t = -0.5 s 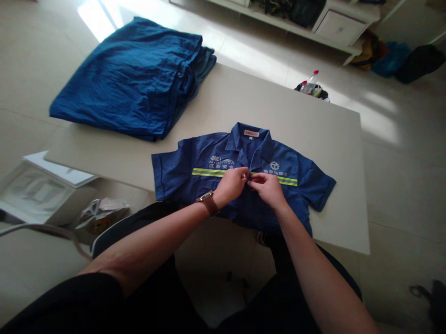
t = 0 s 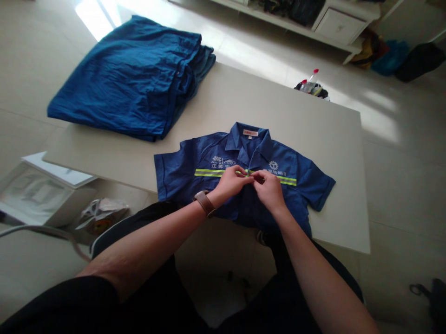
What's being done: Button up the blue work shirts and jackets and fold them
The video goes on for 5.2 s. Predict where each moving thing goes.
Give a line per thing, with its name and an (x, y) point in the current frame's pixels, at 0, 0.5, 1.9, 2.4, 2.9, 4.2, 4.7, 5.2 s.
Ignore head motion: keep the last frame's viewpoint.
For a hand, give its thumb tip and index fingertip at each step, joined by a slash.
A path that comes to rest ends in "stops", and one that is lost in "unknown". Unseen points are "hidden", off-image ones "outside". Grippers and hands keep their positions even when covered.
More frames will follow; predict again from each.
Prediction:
blue work shirt with yellow reflective stripe: (247, 186) (246, 186) (239, 189) (237, 186) (237, 185) (241, 181) stops
left hand: (251, 178)/(247, 177) (246, 180)/(244, 171) (236, 198)/(246, 185) (234, 197)/(244, 183) (237, 194)/(246, 183) (178, 155)/(159, 145) (167, 162)/(160, 156) unknown

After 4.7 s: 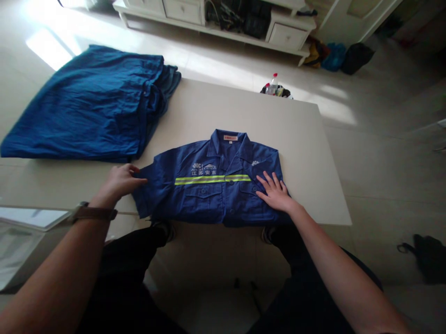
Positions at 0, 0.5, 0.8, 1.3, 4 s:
blue work shirt with yellow reflective stripe: (224, 185) (224, 185) (225, 185) (225, 185) (229, 194)

